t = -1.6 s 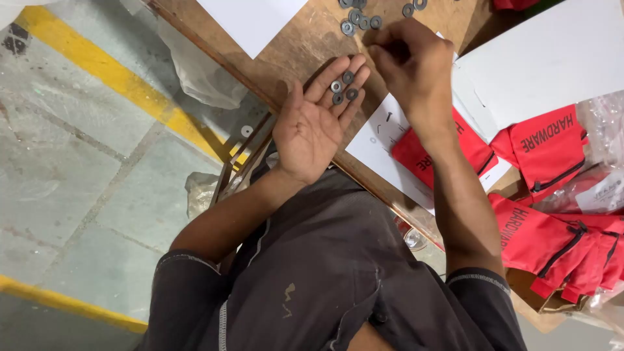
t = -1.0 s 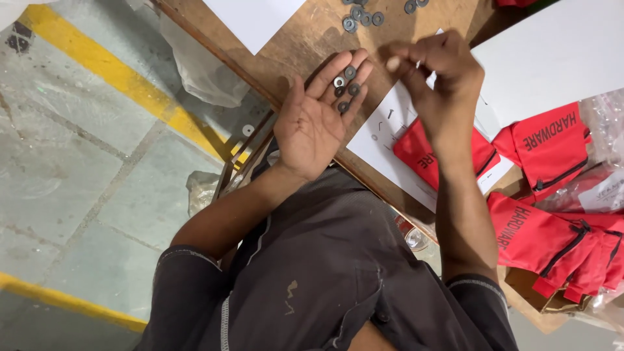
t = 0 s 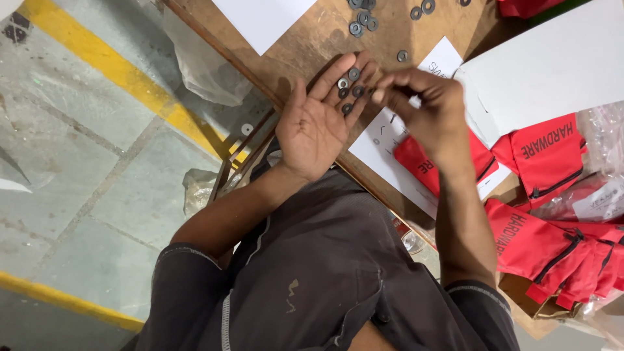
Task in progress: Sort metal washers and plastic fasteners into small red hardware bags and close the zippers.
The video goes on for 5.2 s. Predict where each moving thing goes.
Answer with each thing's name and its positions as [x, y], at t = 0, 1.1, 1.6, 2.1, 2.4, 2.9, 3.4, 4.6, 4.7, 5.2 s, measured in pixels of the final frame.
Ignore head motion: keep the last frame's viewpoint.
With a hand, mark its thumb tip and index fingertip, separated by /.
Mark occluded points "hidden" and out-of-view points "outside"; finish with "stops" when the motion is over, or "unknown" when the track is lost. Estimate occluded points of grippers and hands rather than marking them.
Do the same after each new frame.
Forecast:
right hand: [377, 95]/[378, 85] [375, 33]/[376, 15] [374, 51]/[371, 37] [353, 64]/[348, 51] [386, 26]/[385, 17] [377, 13]/outside [357, 6]/outside [387, 28]/[386, 14] [380, 22]/[377, 2] [363, 2]/[360, 1]

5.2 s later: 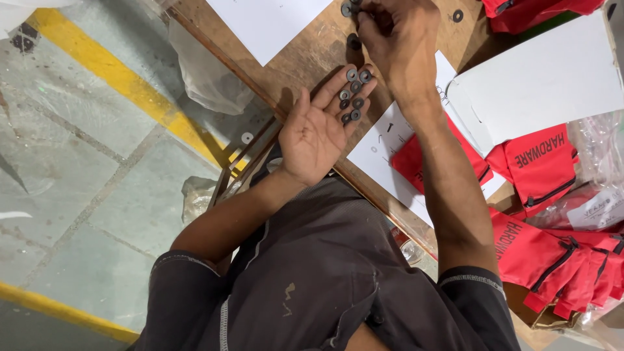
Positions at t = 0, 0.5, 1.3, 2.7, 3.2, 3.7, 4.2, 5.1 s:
bunch of metal washers: [353, 97] [353, 96] [356, 90] [358, 89] [359, 86] [357, 82] [374, 99] [461, 204]
left hand: [302, 87]/[353, 67] [300, 87]/[352, 66] [301, 82]/[353, 62] [297, 80]/[355, 64] [296, 80]/[353, 65] [294, 77]/[354, 56] [318, 82]/[372, 68] [562, 237]/[561, 218]
right hand: [365, 12]/[363, 11] [378, 7]/[383, 6] [378, 103]/[374, 86] [387, 100]/[353, 83] [380, 110]/[345, 95] [376, 114]/[339, 104] [437, 117]/[450, 86] [486, 200]/[473, 184]

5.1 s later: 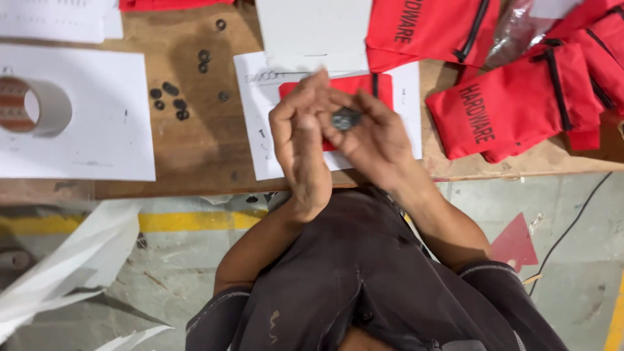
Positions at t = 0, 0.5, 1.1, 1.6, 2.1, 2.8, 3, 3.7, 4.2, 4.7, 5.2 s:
bunch of metal washers: [344, 119] [428, 102] [411, 98] hidden hidden hidden hidden hidden hidden hidden hidden
red zippered hardware bag: [336, 102] [347, 102] [367, 93] [352, 96] [353, 95] [330, 91] [326, 96] [331, 97] [337, 99] [352, 84] [350, 79]
left hand: [308, 120]/[316, 91] [386, 97]/[381, 90] [389, 84]/[392, 74] [364, 91]/[364, 82] [361, 95]/[362, 84] [355, 96]/[348, 90] [351, 102]/[344, 97] [353, 105]/[347, 98] [356, 106]/[352, 97] [371, 85]/[367, 75] [366, 89]/[368, 77]
right hand: [363, 90]/[332, 95] [454, 66]/[410, 78] [425, 68]/[399, 84] [430, 63]/[368, 82] [430, 71]/[368, 96] [617, 85]/outside [553, 91]/[573, 78] [593, 73]/[606, 65] [622, 80]/outside [415, 78]/[421, 67] [402, 96]/[413, 68]

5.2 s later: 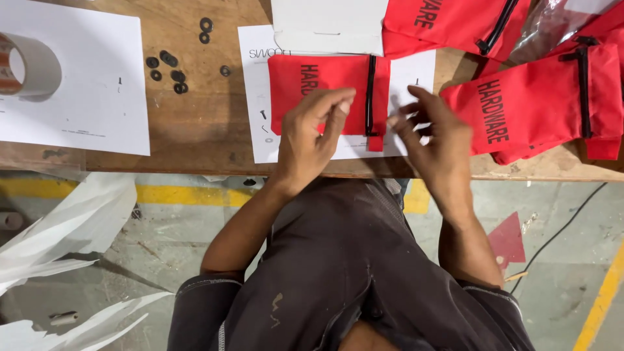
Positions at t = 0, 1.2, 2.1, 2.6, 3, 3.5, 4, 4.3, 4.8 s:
red zippered hardware bag: [329, 96] [374, 125] [492, 86] [490, 106] stops
red zippered hardware bag: [453, 21] [453, 21] [453, 21] outside outside [378, 51] [293, 81] [296, 67] [297, 71]
left hand: [346, 109]/[351, 94] [351, 64]/[348, 65] [364, 86]/[368, 78] [355, 101]/[358, 93] [363, 101]/[365, 95] [373, 129]/[350, 72] [317, 81]/[311, 71] [319, 80]/[312, 65] [333, 86]/[329, 71]
right hand: [391, 119]/[409, 87] [417, 165]/[451, 147] [564, 67]/[598, 51] outside outside [469, 34]/outside [360, 78]/[366, 64] [350, 97]/[334, 71] [361, 98]/[342, 78]

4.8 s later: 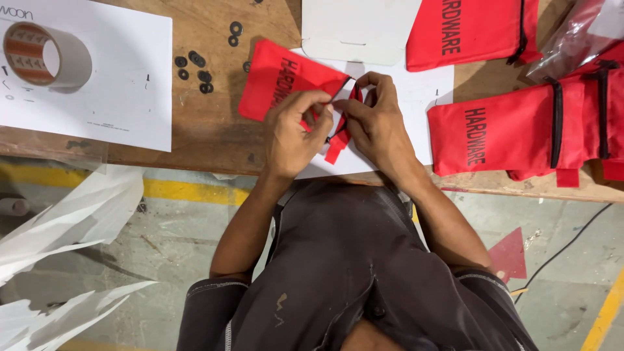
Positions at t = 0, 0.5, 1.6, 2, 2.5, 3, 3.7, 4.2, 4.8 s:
red zippered hardware bag: [297, 93] [281, 140] stops
white cardboard box with lid flap: [356, 27] [356, 27] outside outside outside outside outside outside outside
left hand: [330, 109]/[327, 96] [321, 75]/[331, 71] [307, 18]/outside [296, 17]/outside [289, 13]/outside [304, 1]/outside outside [295, 13]/outside [366, 32]/outside
right hand: [354, 122]/[338, 102] [407, 68]/[396, 39] [388, 10]/outside outside outside outside outside outside outside

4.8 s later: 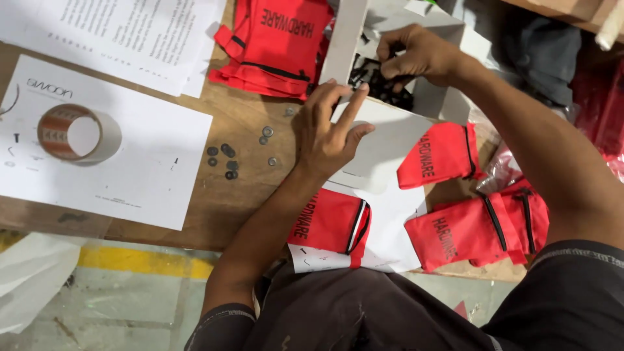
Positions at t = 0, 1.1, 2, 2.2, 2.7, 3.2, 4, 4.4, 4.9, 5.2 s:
white cardboard box with lid flap: [395, 83] [384, 84] [345, 106] stops
bunch of black screws: [388, 78] [367, 122] [355, 119] stops
black screw: hidden hidden [328, 161] [322, 166] [309, 174] [296, 182] [293, 178] stops
black screw: hidden hidden [303, 123] [303, 123] [303, 123] [310, 141] [295, 169] stops
black screw: hidden hidden hidden hidden hidden hidden [362, 136] [356, 137] [301, 166] [302, 163]
left hand: [378, 125]/[365, 86] [360, 84]/[351, 55] [270, 157]/[300, 140] [263, 167]/[294, 148] [253, 160]/[283, 139] [264, 167]/[298, 149] [256, 166]/[294, 146] [260, 165]/[299, 146] stops
right hand: [383, 74]/[387, 67] [362, 131]/[361, 122] [342, 162]/[345, 155] [328, 163]/[337, 159] [327, 164]/[330, 160] [320, 147]/[313, 134] [374, 138]/[372, 128] [366, 138]/[368, 132] [359, 152]/[355, 143] [366, 158]/[363, 151]

